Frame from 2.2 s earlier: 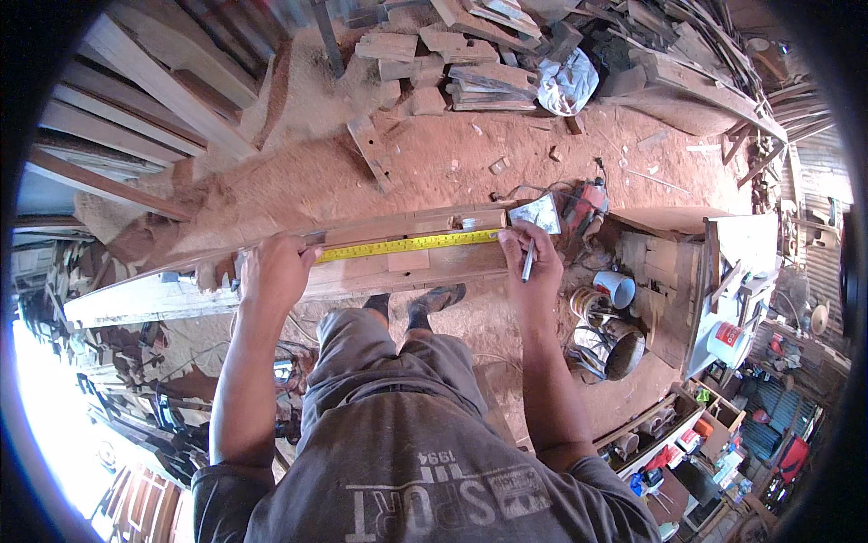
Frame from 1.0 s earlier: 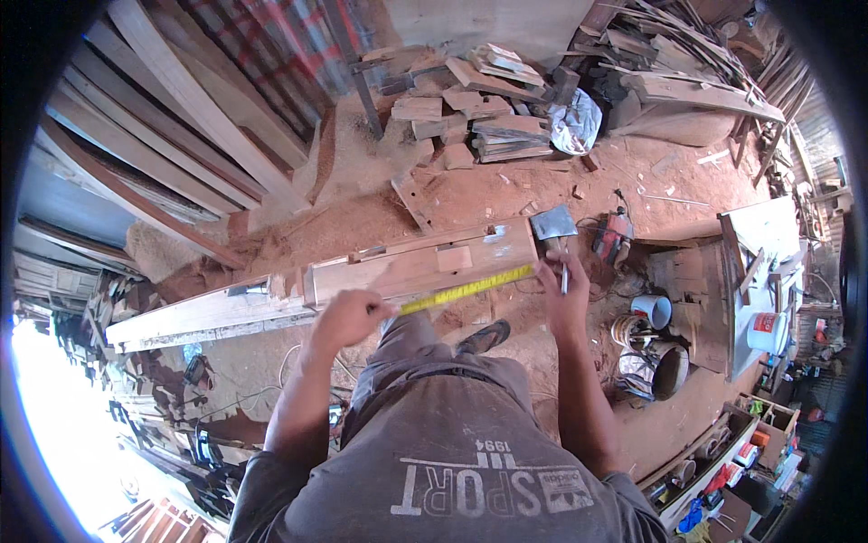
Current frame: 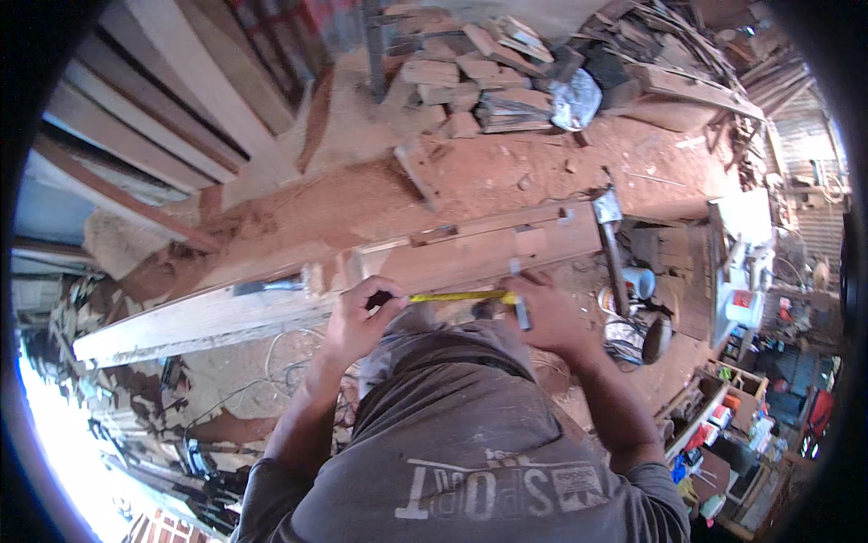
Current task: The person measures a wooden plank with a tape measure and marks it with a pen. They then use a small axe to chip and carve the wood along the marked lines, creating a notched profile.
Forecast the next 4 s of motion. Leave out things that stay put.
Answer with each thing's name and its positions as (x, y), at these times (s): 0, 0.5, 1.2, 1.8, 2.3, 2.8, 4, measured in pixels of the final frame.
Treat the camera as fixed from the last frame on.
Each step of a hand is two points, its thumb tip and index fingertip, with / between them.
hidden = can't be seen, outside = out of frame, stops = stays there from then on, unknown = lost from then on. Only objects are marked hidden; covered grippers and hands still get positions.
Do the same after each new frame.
yellow and black tape measure: (464, 296) (439, 236) (447, 233) (446, 233) (448, 234) (449, 235) (543, 230)
silver-white pen: (521, 307) (536, 223) (541, 220) (540, 223) (543, 222) (542, 228) (448, 266)
left hand: (399, 301)/(397, 293) (357, 254)/(355, 248) stops
right hand: (506, 309)/(506, 285) (523, 219)/(525, 211) (526, 220)/(527, 211) (525, 226)/(528, 213) (527, 225)/(531, 211) (523, 233)/(528, 213) (419, 262)/(428, 253)

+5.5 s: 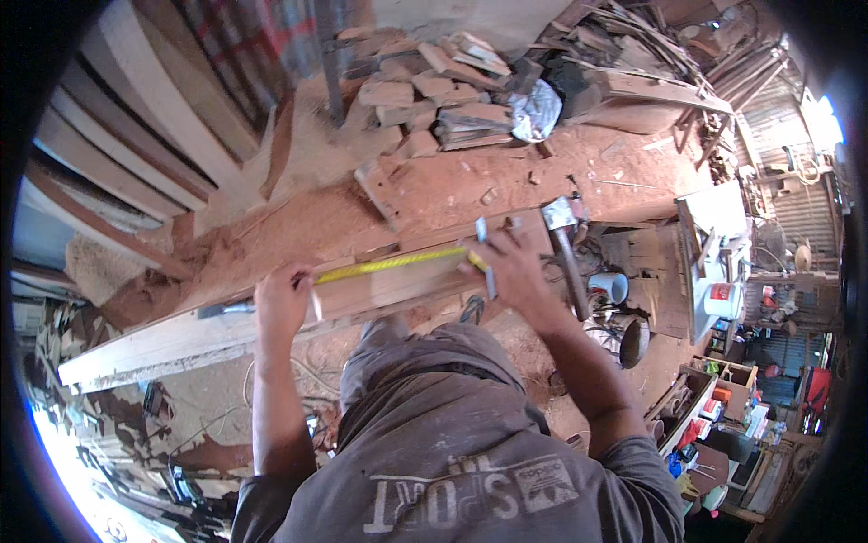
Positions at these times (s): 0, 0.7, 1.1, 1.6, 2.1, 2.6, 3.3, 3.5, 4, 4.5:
yellow and black tape measure: (400, 261) (486, 313) (503, 296) (485, 281) (448, 268) (437, 269) (431, 273) (416, 273) (418, 267) (422, 266)
silver-white pen: (486, 259) (519, 316) (530, 296) (582, 260) (545, 261) (550, 266) (558, 266) (556, 257) stops
left hand: (307, 278)/(307, 270) (449, 315)/(444, 309) (504, 292)/(498, 267) (422, 315)/(410, 313) (366, 296)/(356, 293) (353, 295)/(343, 292) (352, 296)/(344, 293) (333, 300)/(324, 298) (336, 284)/(326, 288) (337, 286)/(326, 291)
right hand: (468, 271)/(467, 243) (499, 326)/(494, 298) (513, 290)/(511, 276) (561, 245)/(566, 236) (525, 248)/(528, 243) (515, 251)/(532, 250) (522, 254)/(541, 253) (521, 247)/(536, 245) stops

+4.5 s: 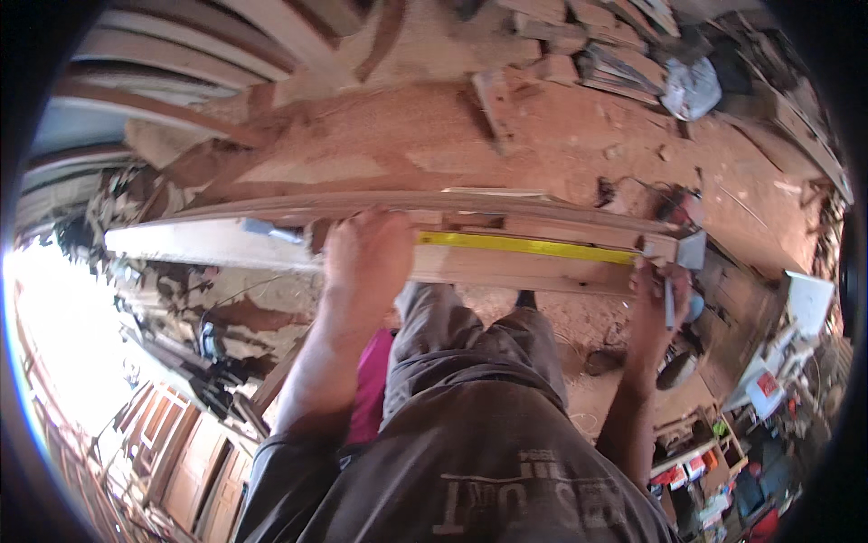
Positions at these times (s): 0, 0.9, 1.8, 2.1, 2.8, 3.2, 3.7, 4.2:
yellow and black tape measure: (518, 246) (519, 261) (516, 255) (513, 252) (516, 243) (363, 311) (219, 227) (238, 229)
silver-white pen: (669, 301) (651, 314) (654, 320) (661, 306) (654, 275) (607, 311) (594, 304) (640, 337)
left hand: (407, 235)/(394, 233) (394, 242)/(387, 240) (393, 242)/(388, 232) (407, 241)/(396, 239) (399, 222)/(393, 221) (392, 306)/(363, 272) (224, 210)/(216, 212) (247, 209)/(226, 191)
right hand: (642, 267)/(657, 273) (626, 275)/(644, 287) (631, 278)/(647, 288) (639, 268)/(653, 280) (637, 251)/(645, 258) (582, 274)/(587, 279) (568, 270)/(579, 272) (624, 314)/(629, 301)

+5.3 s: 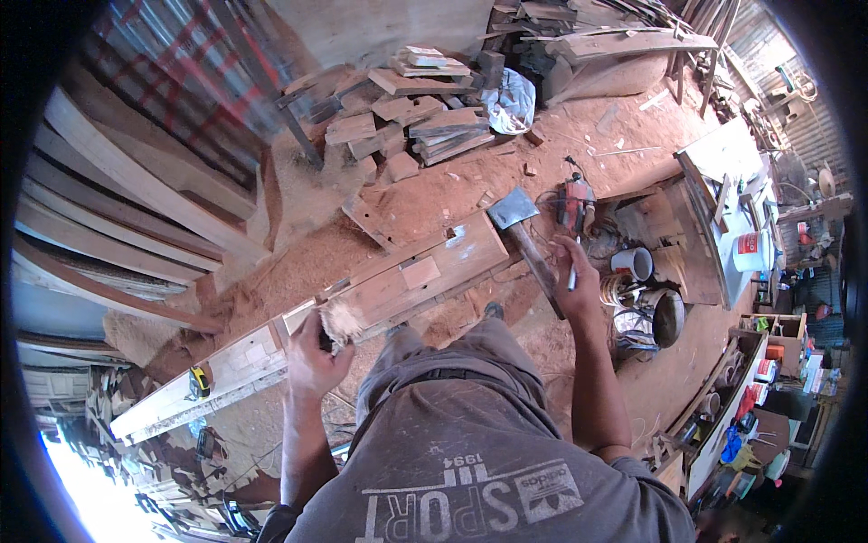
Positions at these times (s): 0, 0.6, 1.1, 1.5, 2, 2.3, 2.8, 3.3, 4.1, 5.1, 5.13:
yellow and black tape measure: (199, 381) (199, 381) (199, 381) (199, 381) (199, 381) (199, 381) (199, 381) (199, 381) (199, 381) (305, 262) (316, 265)
silver-white pen: (574, 269) (534, 270) (591, 287) (485, 307) (505, 293) (476, 305) (444, 315) (432, 325) (482, 313) hidden hidden
chisel with frayed wooden handle: (334, 326) (379, 324) (382, 317) (402, 324) (409, 341) (403, 341) (406, 340) (405, 339) (289, 323) (233, 385) (235, 384)
left hand: (345, 338)/(334, 315) (390, 332)/(385, 316) (392, 331)/(385, 311) (408, 336)/(404, 317) (413, 352)/(405, 333) (410, 356)/(396, 333) (415, 356)/(403, 325) (411, 358)/(404, 322) (302, 321)/(280, 317) (240, 379)/(212, 373) (241, 378)/(213, 371)
right hand: (558, 253)/(559, 239) (513, 284)/(513, 279) (570, 271)/(570, 261) (476, 322)/(482, 316) (480, 309)/(486, 303) (465, 316)/(464, 305) (440, 339)/(451, 326) (433, 344)/(445, 333) (467, 327)/(471, 319) (276, 275)/(296, 259) (289, 276)/(307, 258)

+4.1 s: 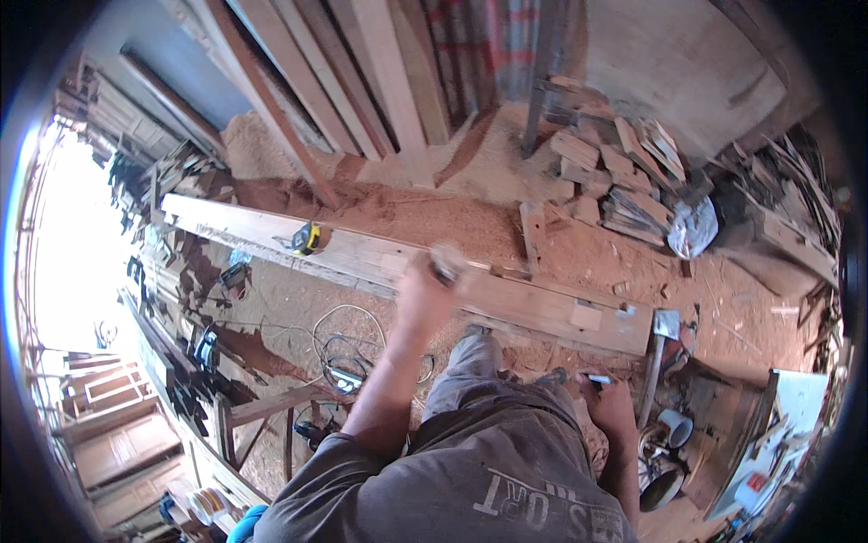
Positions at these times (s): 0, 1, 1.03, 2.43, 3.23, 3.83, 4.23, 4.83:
yellow and black tape measure: (306, 239) (473, 225) (477, 234) hidden (498, 229) stops
silver-white pen: (597, 379) hidden hidden hidden (466, 212) stops
chisel with frayed wooden handle: (445, 267) (331, 267) (334, 268) (558, 249) (618, 240) (616, 246) (613, 250) (598, 255)
small axe with wooden handle: (656, 358) hidden hidden (656, 349) (705, 319) (712, 185) (685, 182) (678, 245)
left hand: (462, 276)/(440, 256) (346, 272)/(322, 246) (348, 271)/(325, 245) (576, 226)/(569, 220) (641, 218)/(631, 229) (641, 225)/(628, 232) (637, 230)/(624, 241) (616, 225)/(608, 236)
right hand: (578, 381)/(582, 377) (443, 215)/(465, 216) (450, 225)/(471, 222) (635, 364)/(647, 362) (691, 347)/(687, 346) (688, 153)/(685, 175) (656, 166)/(658, 188) (654, 247)/(654, 267)

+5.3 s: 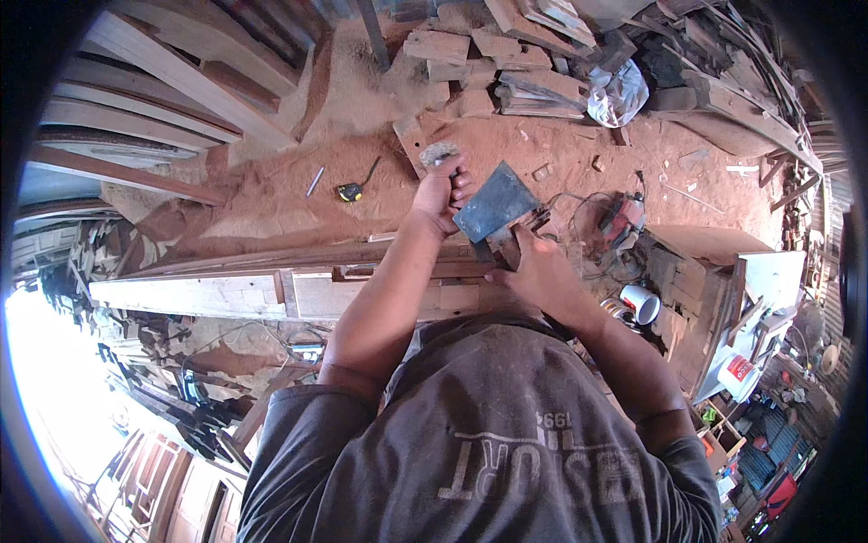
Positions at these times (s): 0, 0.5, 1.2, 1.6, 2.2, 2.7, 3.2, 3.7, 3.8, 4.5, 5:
chisel with frayed wooden handle: (449, 186) (337, 168) (385, 217) (390, 226) (409, 227) (413, 231) (381, 196) (358, 197) (361, 196) (490, 190) (497, 190)
small axe with wooden handle: (509, 231) (536, 226) (595, 229) (602, 228) (602, 241) (595, 249) (591, 238) (622, 278) (626, 289) (619, 259) (608, 237)
thin wood strip: (458, 270) (452, 234) (495, 237) (499, 231) (514, 233) (511, 238) (485, 198) (395, 207) (396, 204) (402, 182) (402, 182)
left hand: (463, 152)/(456, 167) (380, 164)/(377, 154) (413, 246)/(388, 219) (417, 259)/(399, 225) (437, 263)/(420, 231) (438, 266)/(417, 231) (411, 234)/(392, 195) (354, 224)/(342, 192) (362, 221)/(349, 193) (522, 154)/(509, 165) (533, 156)/(518, 172)
right hand: (491, 278)/(518, 231) (513, 260)/(519, 229) (569, 250)/(571, 219) (577, 225)/(583, 210) (592, 218)/(591, 212) (588, 228)/(579, 229) (598, 199)/(587, 206) (630, 252)/(627, 255) (633, 264)/(630, 269) (611, 237)/(604, 245) (588, 231)/(588, 237)

